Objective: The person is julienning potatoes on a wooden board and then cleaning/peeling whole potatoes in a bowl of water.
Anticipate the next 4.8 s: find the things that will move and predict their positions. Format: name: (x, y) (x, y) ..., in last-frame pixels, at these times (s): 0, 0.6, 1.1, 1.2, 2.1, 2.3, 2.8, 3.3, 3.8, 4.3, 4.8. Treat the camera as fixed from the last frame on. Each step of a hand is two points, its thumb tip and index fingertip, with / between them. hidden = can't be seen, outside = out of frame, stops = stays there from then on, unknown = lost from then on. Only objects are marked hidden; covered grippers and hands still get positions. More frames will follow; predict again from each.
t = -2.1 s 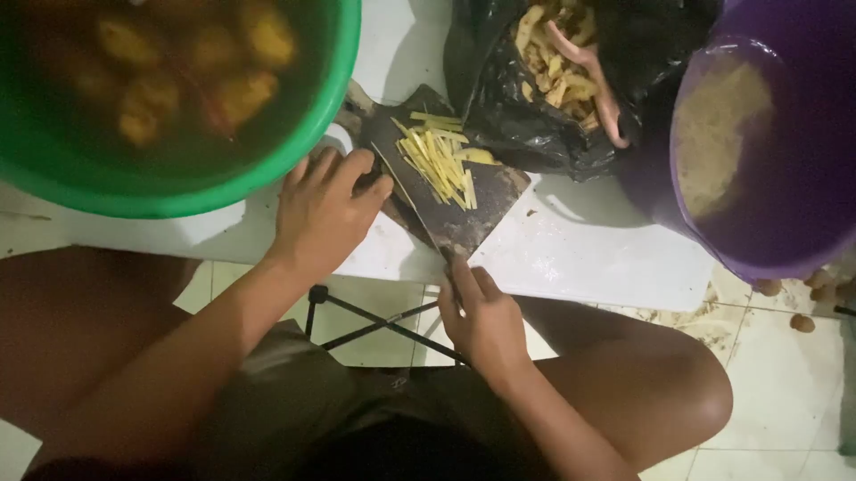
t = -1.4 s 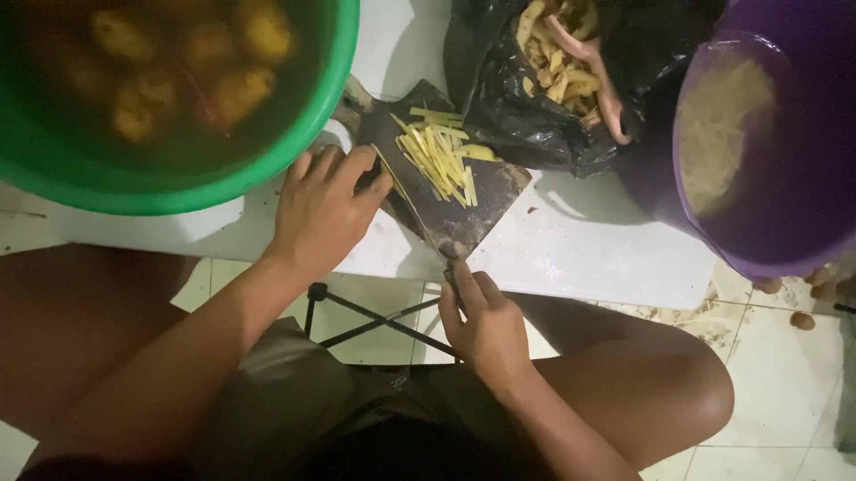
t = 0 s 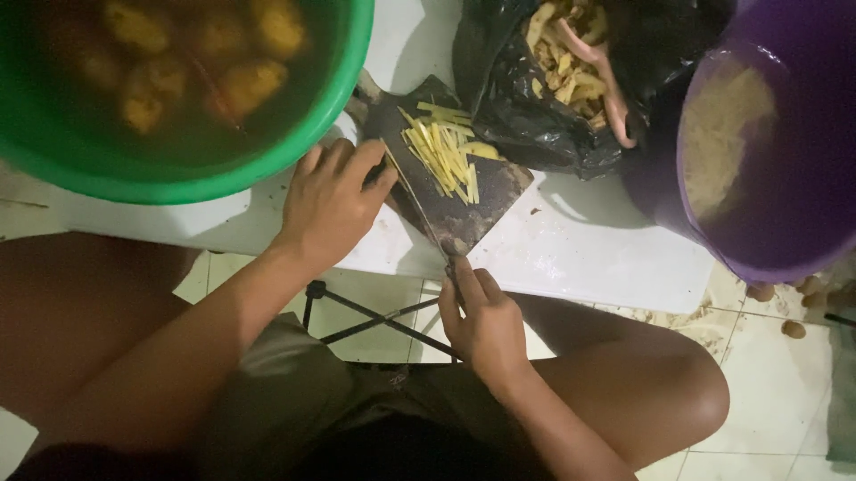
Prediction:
kitchen knife with dark handle: (433, 235) (434, 233) (445, 240) (444, 238) (465, 221) (470, 218) (486, 226) (485, 227) (488, 221) stops
left hand: (379, 169)/(381, 176) (377, 166)/(378, 177) (378, 169)/(374, 178) (377, 171)/(379, 175) (399, 151)/(398, 151) (399, 143)/(398, 151) (401, 137)/(404, 137) (411, 142)/(416, 127) (422, 153)/(418, 125) (413, 147)/(426, 131) (407, 135)/(411, 132)
right hand: (450, 285)/(454, 258) (450, 284)/(457, 258) (461, 284)/(465, 259) (461, 285)/(465, 259) (491, 265)/(487, 241) (491, 266)/(491, 238) (501, 274)/(505, 246) (493, 259)/(503, 235) stops

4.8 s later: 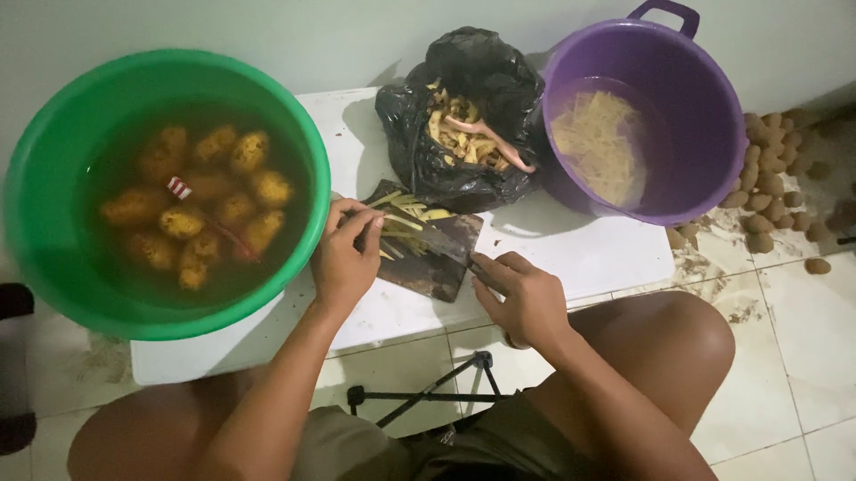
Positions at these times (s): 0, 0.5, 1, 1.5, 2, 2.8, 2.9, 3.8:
kitchen knife with dark handle: (459, 254) (472, 248) (455, 273) (450, 271) (433, 276) (421, 275) stops
left hand: (379, 218)/(381, 215) (377, 220)/(375, 214) (363, 245)/(367, 230) (366, 255)/(377, 242) (363, 256)/(370, 256) (361, 245)/(371, 244) stops
right hand: (478, 281)/(473, 260) (487, 272)/(488, 252) (483, 297)/(474, 280) (479, 293)/(471, 275) (457, 298)/(452, 288) (446, 302)/(443, 287) stops

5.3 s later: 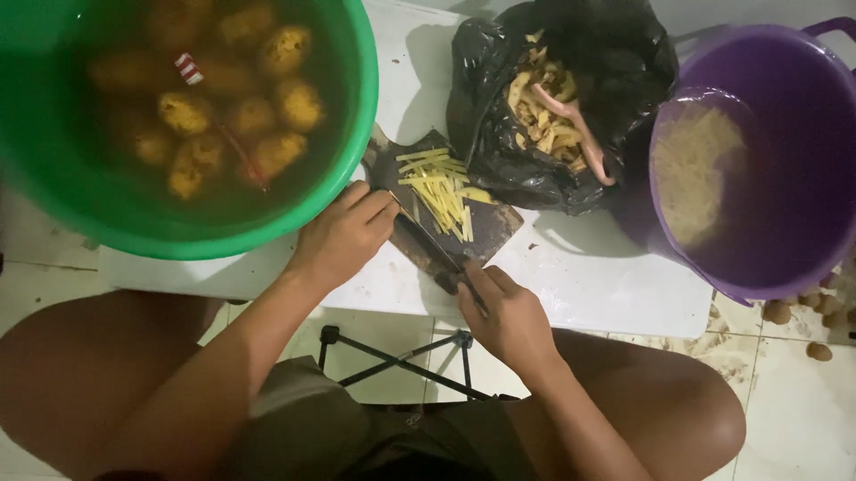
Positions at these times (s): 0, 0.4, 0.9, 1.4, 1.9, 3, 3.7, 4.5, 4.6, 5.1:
kitchen knife with dark handle: (447, 257) (442, 256) (438, 251) (461, 259) (444, 259) (444, 262) (438, 260) (469, 266) (473, 267) (500, 284)
left hand: (390, 210)/(388, 212) (391, 211)/(391, 210) (392, 212)/(390, 214) (392, 212)/(388, 212) (385, 204)/(381, 209) (385, 198)/(386, 207) (389, 203)/(384, 210) (393, 207)/(405, 199) stops
right hand: (460, 287)/(465, 268) (457, 288)/(462, 270) (453, 284)/(456, 264) (477, 305)/(482, 282) (460, 296)/(463, 274) (459, 296)/(462, 276) (453, 296)/(456, 278) (492, 313)/(494, 289) (494, 310)/(497, 286) (513, 314)/(515, 295)

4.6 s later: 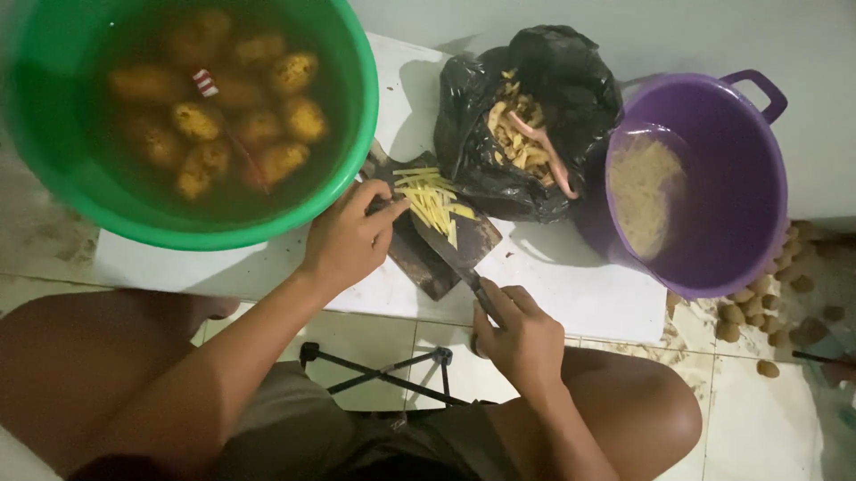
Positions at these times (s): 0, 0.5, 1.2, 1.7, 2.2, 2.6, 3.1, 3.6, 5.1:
kitchen knife with dark handle: (460, 267) (485, 280) (518, 261) (490, 296) (520, 281) (518, 279) (519, 278) (518, 279) (547, 280)
left hand: (388, 212)/(404, 206) (385, 217)/(398, 204) (421, 209)/(424, 207) (409, 206)/(412, 201) (411, 209)/(413, 197) (419, 219)/(422, 219) (421, 199)/(422, 196) (421, 207)/(427, 202) (441, 225)/(444, 219)
right hand: (478, 306)/(481, 284) (496, 306)/(497, 290) (530, 300)/(538, 282) (511, 322)/(506, 301) (535, 309)/(535, 291) (535, 311)/(533, 291) (536, 309)/(537, 298) (535, 311)/(535, 307) (562, 306)/(564, 295)

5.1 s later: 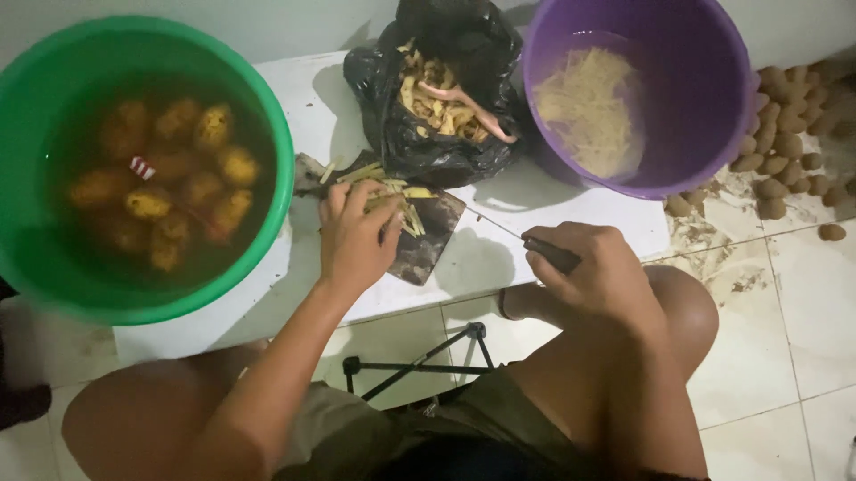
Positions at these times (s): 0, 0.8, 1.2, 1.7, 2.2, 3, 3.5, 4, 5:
kitchen knife with dark handle: (507, 231) (524, 237) (521, 238) (479, 250) (482, 249) (487, 244) (477, 249) (481, 251) (488, 243)
small yellow potato wedge: (417, 192) hidden hidden (335, 208) (360, 199) (356, 185) (364, 187) (358, 190) hidden
left hand: (396, 214)/(398, 207) (414, 202)/(427, 186) (407, 206)/(418, 198) (336, 222)/(332, 210) (366, 201)/(375, 202) (349, 190)/(361, 193) (360, 195)/(372, 195) (356, 193)/(372, 196) (358, 182)/(355, 166)
right hand: (526, 252)/(530, 240) (550, 266)/(545, 242) (547, 266)/(545, 242) (507, 275)/(506, 254) (503, 272)/(499, 256) (512, 269)/(508, 250) (504, 279)/(501, 256) (509, 280)/(505, 258) (514, 275)/(510, 249)

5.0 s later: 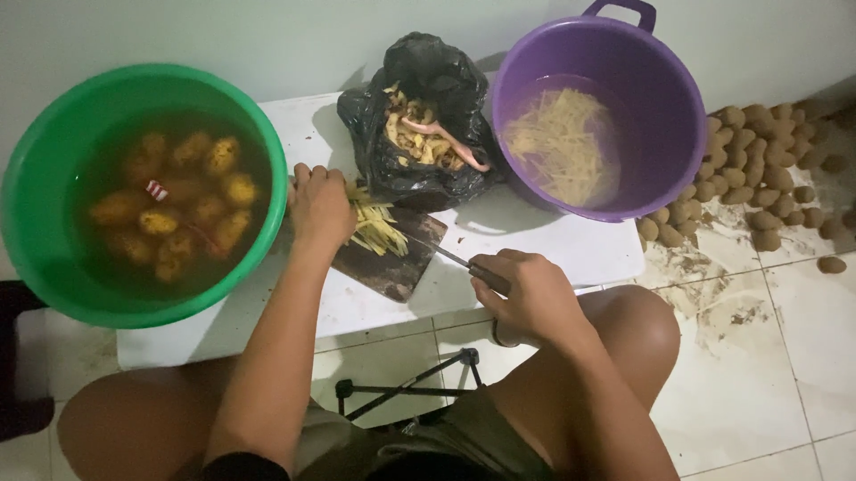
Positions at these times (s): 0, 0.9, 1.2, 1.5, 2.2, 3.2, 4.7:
kitchen knife with dark handle: (453, 258) (457, 256) (458, 257) (406, 279) (401, 262) (405, 262) (408, 265)
small yellow potato wedge: hidden (344, 189) (334, 229) (330, 262) (341, 261) (350, 259) (351, 263)
left hand: (343, 204)/(341, 190) (339, 198)/(339, 196) (326, 239)/(328, 235) (328, 269)/(327, 262) (338, 265)/(335, 264) (345, 278)/(344, 265) (330, 269)/(340, 264)
right hand: (476, 287)/(475, 264) (477, 285)/(481, 271) (473, 282)/(476, 264) (419, 298)/(416, 283) (414, 275)/(416, 265) (422, 281)/(419, 267) (424, 283)/(424, 270)

